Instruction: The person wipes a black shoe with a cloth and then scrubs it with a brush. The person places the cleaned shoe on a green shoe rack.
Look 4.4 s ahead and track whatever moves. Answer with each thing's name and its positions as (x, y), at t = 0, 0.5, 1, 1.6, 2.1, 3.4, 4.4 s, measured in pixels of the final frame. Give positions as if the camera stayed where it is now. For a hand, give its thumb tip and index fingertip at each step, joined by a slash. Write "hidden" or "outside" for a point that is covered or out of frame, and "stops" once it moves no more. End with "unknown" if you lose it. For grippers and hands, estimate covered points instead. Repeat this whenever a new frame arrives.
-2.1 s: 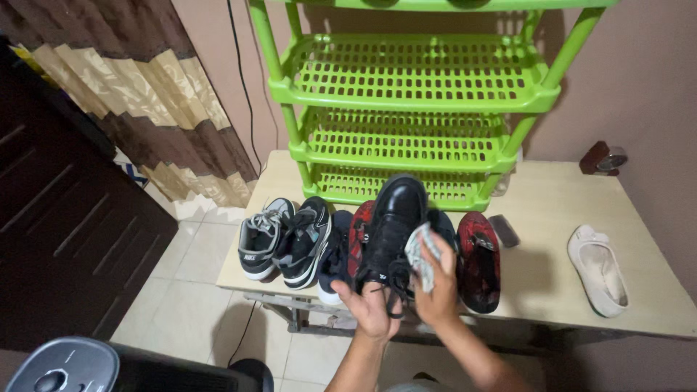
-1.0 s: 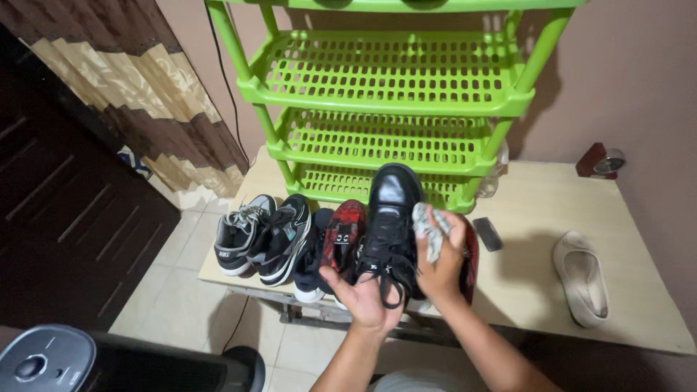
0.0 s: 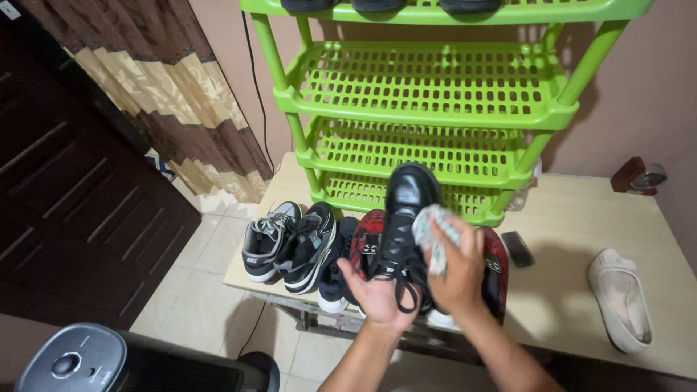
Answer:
black leather lace-up shoe: (405, 226) (421, 237) (394, 218) (422, 242) (423, 233) (399, 261) (381, 268)
white and green checked cloth: (433, 234) (452, 232) (431, 310) (482, 253) (439, 294) (456, 256) (417, 296)
left hand: (338, 258)/(404, 226) (352, 266)/(421, 241) (315, 254)/(378, 221) (362, 272)/(409, 245) (336, 264)/(414, 239) (326, 262)/(382, 231) (365, 277)/(349, 250)
right hand: (430, 246)/(431, 220) (447, 241)/(447, 210) (431, 311)/(424, 293) (469, 266)/(488, 230) (436, 302)/(441, 273) (453, 254)/(455, 236) (403, 295)/(409, 283)

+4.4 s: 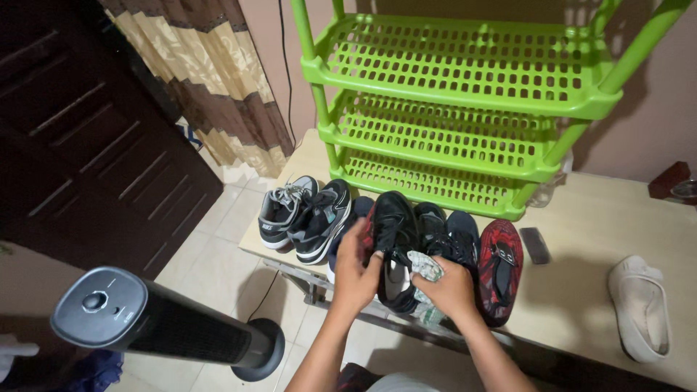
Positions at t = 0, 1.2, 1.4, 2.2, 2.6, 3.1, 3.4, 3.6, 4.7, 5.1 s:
black leather lace-up shoe: (394, 245) (395, 240) (395, 239) (392, 237) (393, 236) (390, 232) (393, 236) (393, 230) (395, 238) (394, 230)
white and green checked cloth: (427, 278) (427, 279) (425, 281) (428, 274) (427, 275) (415, 246) (427, 250) (426, 244) (416, 245) (423, 237)
left hand: (378, 251)/(365, 223) (381, 243)/(378, 240) (376, 239)/(376, 234) (385, 261)/(378, 243) (382, 242)/(376, 239) (390, 240)/(383, 233) (388, 253)/(365, 237) (421, 286)/(405, 255) (375, 237)/(399, 227) (363, 237)/(400, 227)
right hand: (413, 275)/(420, 264) (416, 270)/(424, 268) (413, 272)/(421, 264) (417, 263)/(429, 257) (418, 265)/(431, 260) (400, 244)/(412, 232) (411, 247)/(421, 237) (411, 245)/(419, 233) (395, 234)/(402, 226) (406, 221)/(408, 215)

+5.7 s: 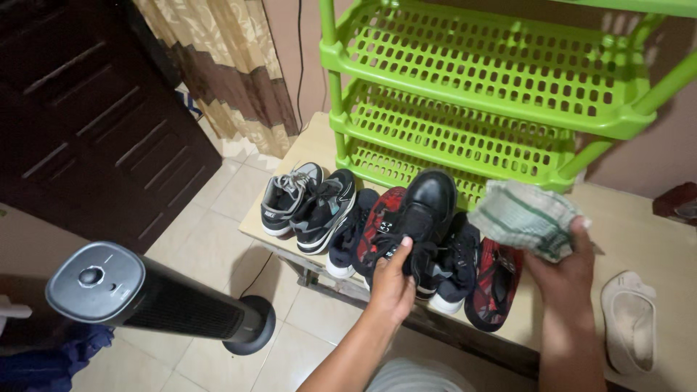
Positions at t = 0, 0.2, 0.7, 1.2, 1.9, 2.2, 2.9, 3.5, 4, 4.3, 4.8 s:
black leather lace-up shoe: (421, 223) (427, 221) (402, 250) (415, 247) (410, 242) (434, 243) (408, 232) (428, 220) (395, 244) (446, 217) (413, 227)
white and green checked cloth: (525, 219) (524, 221) (460, 219) (455, 222) (464, 229) (433, 236) (489, 224) (387, 265) (440, 217) (390, 245) (469, 191)
left hand: (407, 240)/(412, 231) (405, 240)/(424, 230) (449, 256)/(459, 250) (431, 249)/(437, 251) (425, 248)/(431, 245) (422, 242)/(434, 233) (421, 252)/(424, 244) (441, 273)/(434, 239) (432, 269)/(434, 239) (435, 268)/(432, 234) (417, 245)/(425, 236)
right hand: (574, 220)/(552, 202) (563, 224)/(544, 199) (460, 264)/(452, 226) (481, 247)/(465, 226) (488, 207)/(480, 192) (443, 265)/(441, 216) (496, 243)/(489, 219) (418, 292)/(389, 264) (477, 230)/(440, 208) (404, 262)/(380, 248) (483, 222)/(480, 186)

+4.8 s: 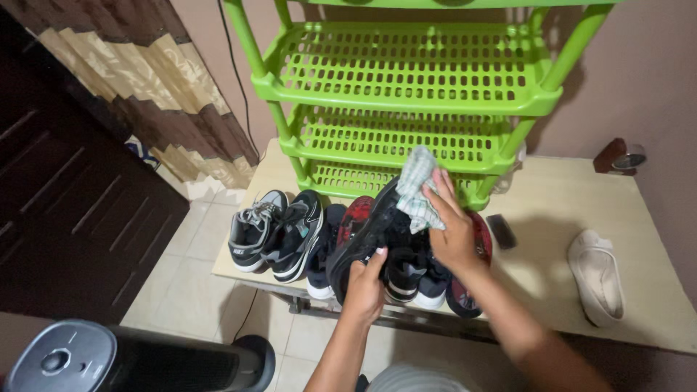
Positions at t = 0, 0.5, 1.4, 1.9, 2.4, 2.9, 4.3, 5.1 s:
black leather lace-up shoe: (376, 234) (388, 210) (398, 215) (387, 198) (384, 190) (398, 204) (397, 204) (365, 198)
white and green checked cloth: (417, 191) (420, 225) (435, 189) (428, 213) (422, 263) (418, 227) (419, 244) (405, 301)
left hand: (382, 250)/(389, 240) (361, 231)/(389, 214) (371, 233)/(396, 214) (359, 218)/(381, 196) (350, 209)/(372, 188) (372, 230)/(403, 215) (368, 230)/(400, 211) (327, 209)/(341, 185)
right hand: (436, 216)/(425, 185) (416, 239)/(435, 204) (440, 212)/(445, 175) (438, 233)/(440, 194) (430, 278)/(427, 249) (434, 257)/(417, 222) (432, 268)/(424, 240) (419, 317)/(400, 293)

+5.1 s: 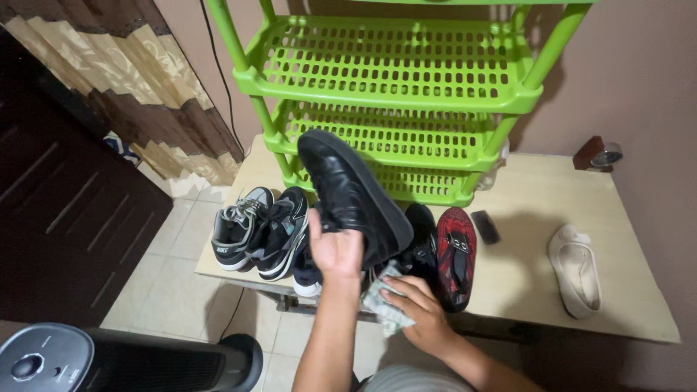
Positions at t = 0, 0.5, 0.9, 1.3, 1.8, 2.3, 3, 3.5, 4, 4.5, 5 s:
black leather lace-up shoe: (348, 196) (353, 207) (368, 227) (359, 243) (350, 236) (341, 221) (342, 230) (350, 235) (361, 231) (363, 233) (333, 250)
white and green checked cloth: (389, 299) (503, 250) (497, 280) stops
small shoe brush: (486, 226) (486, 226) (489, 225) (494, 224) (374, 236) (256, 225) (254, 250) (396, 212) (390, 227) (397, 242) (338, 293)
left hand: (309, 208)/(324, 184) (298, 236)/(331, 202) (389, 264)/(383, 232) (409, 278)/(386, 233) (380, 252)/(373, 221) (369, 246)/(367, 219) (367, 253)/(365, 227) (356, 258)/(365, 237) (315, 214)/(336, 225) (344, 230)/(348, 235) (308, 226)/(308, 226)
right hand: (404, 314)/(385, 291) (505, 260)/(509, 252) (485, 239)/(498, 222) (489, 226)/(497, 224) (411, 262)/(412, 232) (329, 266)/(325, 235) (317, 281)/(311, 249) (443, 224)/(437, 215) (428, 237)/(419, 230) (442, 256)/(441, 233) (399, 300)/(416, 270)

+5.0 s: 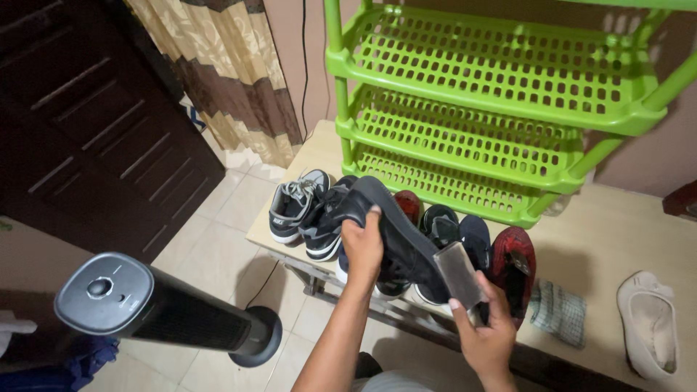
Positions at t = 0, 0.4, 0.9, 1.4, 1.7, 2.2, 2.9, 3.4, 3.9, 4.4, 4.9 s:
black leather lace-up shoe: (394, 237) (375, 241) (363, 245) (369, 259) (378, 257) (389, 271) (383, 267) (362, 257) (366, 264) (371, 265) (358, 255)
small shoe brush: (460, 275) (408, 253) (399, 300) (387, 216) (402, 298) (410, 233) (398, 241) (396, 292) (388, 248) (392, 240) (392, 284)
left hand: (374, 208)/(373, 208) (361, 209)/(367, 204) (351, 213)/(359, 215) (356, 226)/(366, 215) (363, 225)/(370, 221) (383, 241)/(387, 230) (366, 240)/(373, 229) (348, 237)/(354, 227) (345, 238)/(353, 231) (362, 240)/(368, 231) (350, 238)/(353, 224)
right hand: (454, 302)/(479, 276) (405, 279)/(425, 251) (393, 327)/(408, 296) (382, 247)/(400, 215) (400, 325)/(413, 296) (402, 264)/(423, 235) (392, 270)/(413, 241) (394, 322)/(409, 290) (388, 278)/(399, 245) (385, 268)/(403, 240) (387, 310)/(399, 282)

